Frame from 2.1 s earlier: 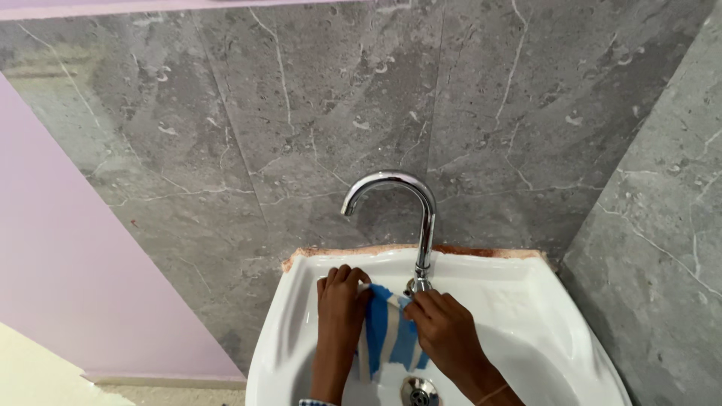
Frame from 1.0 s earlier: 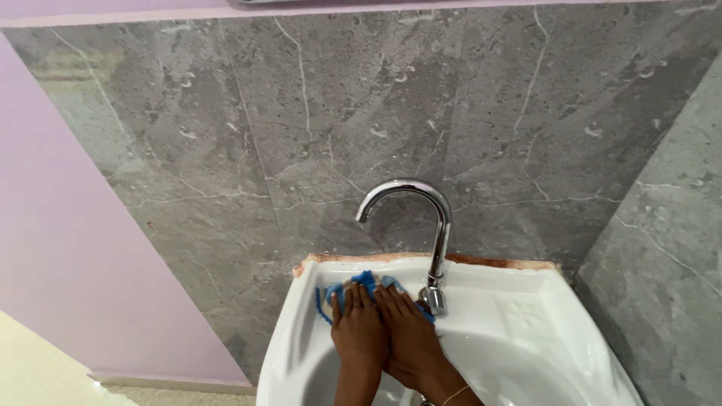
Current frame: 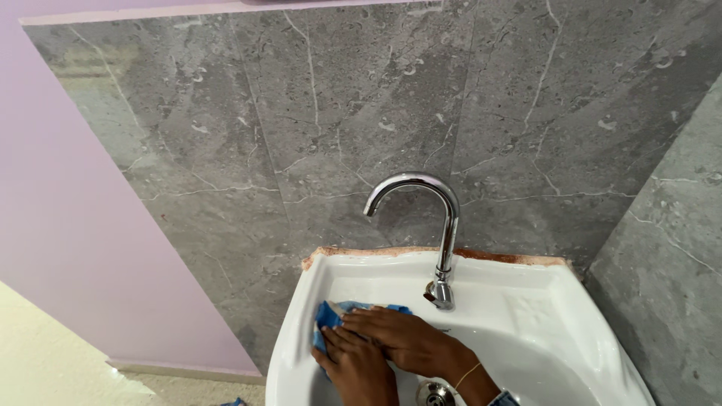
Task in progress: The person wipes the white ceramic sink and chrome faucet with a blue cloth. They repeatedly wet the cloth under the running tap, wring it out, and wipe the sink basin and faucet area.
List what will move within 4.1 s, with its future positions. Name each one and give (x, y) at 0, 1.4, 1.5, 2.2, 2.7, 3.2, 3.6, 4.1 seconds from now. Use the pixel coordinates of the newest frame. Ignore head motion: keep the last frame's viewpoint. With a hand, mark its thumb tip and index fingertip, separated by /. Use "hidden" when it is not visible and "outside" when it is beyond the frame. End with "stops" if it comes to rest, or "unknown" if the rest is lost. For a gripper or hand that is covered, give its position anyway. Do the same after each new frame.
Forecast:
blue and white striped cloth: (336, 316) (338, 293) (341, 284) (348, 334) (363, 350) outside (450, 405) (524, 392)
left hand: (365, 343)/(333, 321) (371, 333)/(348, 301) (369, 317)/(347, 290) (373, 366)/(335, 333) (331, 370)/(344, 339) (364, 390)/(364, 392) outside outside
right hand: (368, 344)/(344, 320) (354, 305)/(344, 288) (361, 298)/(350, 277) (361, 344)/(340, 325) (386, 337)/(373, 326) (379, 393)/(368, 376) outside (490, 393)/(490, 389)

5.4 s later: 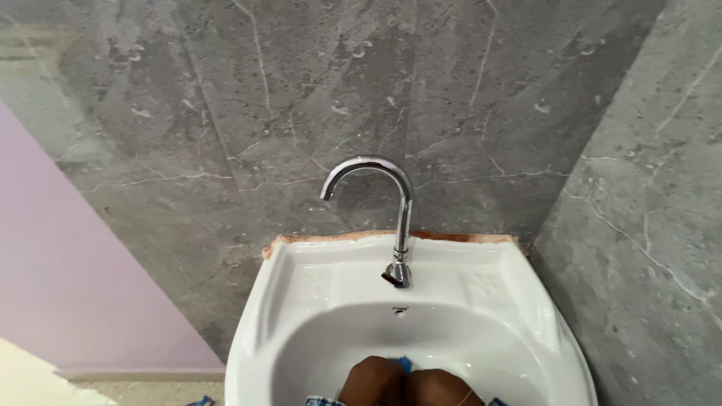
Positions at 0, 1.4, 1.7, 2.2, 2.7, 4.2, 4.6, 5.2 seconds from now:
blue and white striped cloth: (403, 365) hidden hidden (329, 371) hidden hidden hidden (386, 366)
left hand: (394, 391)/(389, 386) (361, 381)/(359, 379) (370, 380)/(369, 381) (356, 341)/(359, 347) (376, 386)/(375, 385) (375, 368)/(369, 368) (377, 375)/(373, 373) (369, 353)/(369, 348)
right hand: (422, 396)/(420, 389) (390, 394)/(387, 389) (405, 386)/(403, 379) (377, 363)/(376, 356) (399, 386)/(397, 375) (389, 374)/(388, 360) (394, 378)/(392, 364) (389, 367)/(391, 351)

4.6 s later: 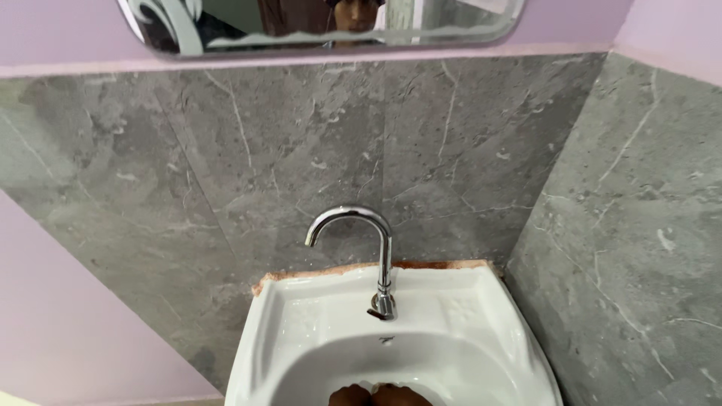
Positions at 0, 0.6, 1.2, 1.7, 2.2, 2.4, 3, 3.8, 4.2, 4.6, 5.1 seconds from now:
blue and white striped cloth: hidden (374, 399) (359, 372) (359, 377) (351, 404) (304, 374) (288, 318) (288, 321) (308, 363) (324, 365) (341, 391)
left hand: (368, 405)/(364, 403) (358, 387)/(358, 381) (344, 353)/(344, 347) (342, 377)/(335, 365) (327, 376)/(328, 363) (277, 345)/(271, 327) (256, 345)/(258, 336) (294, 338)/(285, 323) (291, 376)/(294, 338) (314, 346)/(308, 342) (332, 355)/(330, 348)
right hand: outside/(380, 396) (377, 401)/(378, 383) (367, 372)/(366, 360) (378, 356)/(375, 343) (358, 395)/(360, 383) (328, 355)/(322, 325) (273, 355)/(276, 318) (295, 361)/(288, 332) (313, 357)/(305, 346) (341, 363)/(324, 335) (330, 403)/(328, 380)

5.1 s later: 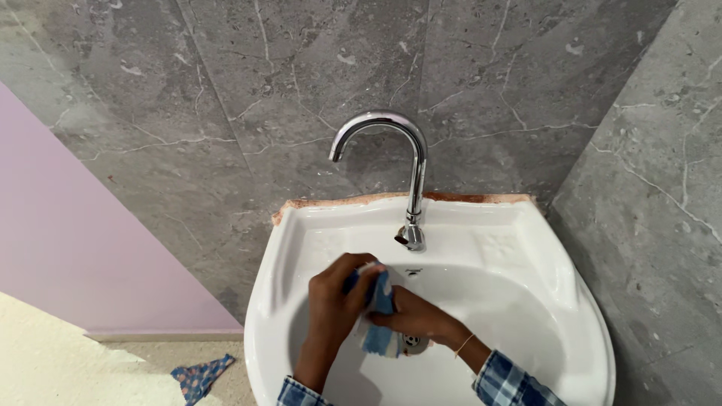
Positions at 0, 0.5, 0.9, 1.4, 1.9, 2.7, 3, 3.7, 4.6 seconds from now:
blue and white striped cloth: (381, 309) (418, 270) (400, 282) (395, 291) (416, 322) (423, 315) (425, 309) (413, 305) (406, 310)
left hand: (375, 266)/(373, 260) (364, 267)/(362, 253) (393, 285)/(392, 255) (360, 266)/(380, 269) (417, 329)/(405, 326) (411, 319)/(413, 301) (409, 316)/(415, 294) (389, 276)/(401, 308) (407, 317)/(400, 331)
right hand: (368, 323)/(365, 303) (426, 269)/(409, 241) (404, 287)/(398, 251) (405, 307)/(394, 286) (432, 323)/(421, 302) (424, 330)/(424, 318) (415, 323)/(420, 315) (428, 314)/(415, 287) (431, 314)/(416, 294)

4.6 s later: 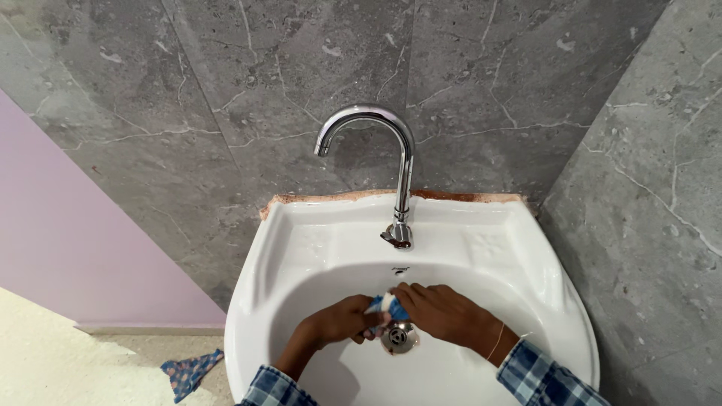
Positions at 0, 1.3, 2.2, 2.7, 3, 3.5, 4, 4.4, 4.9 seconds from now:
blue and white striped cloth: (388, 307) (392, 312) (401, 287) (393, 313) (397, 312) (400, 314) (393, 314) (387, 301) (391, 288)
left hand: (389, 314)/(381, 327) (391, 327)/(379, 325) (380, 293)/(395, 273) (386, 262)/(415, 319) (417, 316)/(420, 333) (382, 310)/(383, 313) (391, 282)/(385, 292) (388, 276)/(382, 280) (398, 304)/(395, 264)
right hand: (413, 311)/(398, 290) (401, 332)/(411, 318) (389, 304)/(399, 310) (403, 303)/(397, 287) (405, 299)/(401, 289) (402, 327)/(410, 324) (381, 348)/(409, 325) (387, 299)/(404, 317) (392, 306)/(404, 297)

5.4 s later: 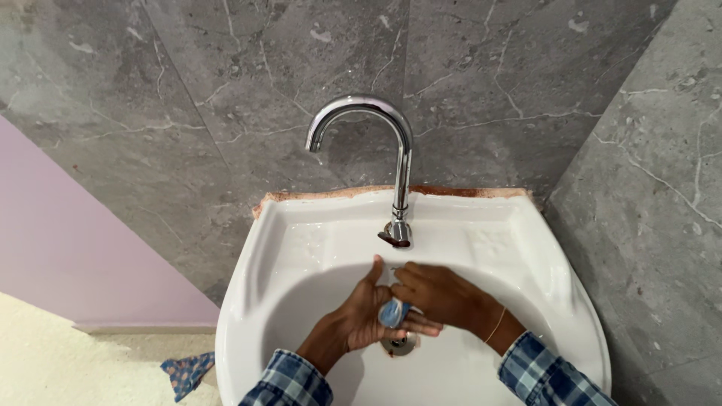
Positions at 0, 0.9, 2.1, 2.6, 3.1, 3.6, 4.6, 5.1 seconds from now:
blue and white striped cloth: (394, 312) (398, 321) (393, 297) (383, 268) (382, 280) (399, 316) (398, 304) (394, 304)
left hand: (372, 259)/(422, 299) (397, 296)/(397, 291) (381, 294)/(393, 262) (376, 287)/(378, 255) (413, 285)/(391, 241) (377, 264)/(421, 310) (389, 318)/(382, 305) (406, 327)/(396, 323)
right hand: (405, 301)/(401, 293) (389, 330)/(393, 317) (396, 310)/(390, 297) (398, 298)/(387, 266) (390, 312)/(383, 275) (413, 289)/(396, 271) (404, 321)/(404, 303) (412, 303)/(401, 289)

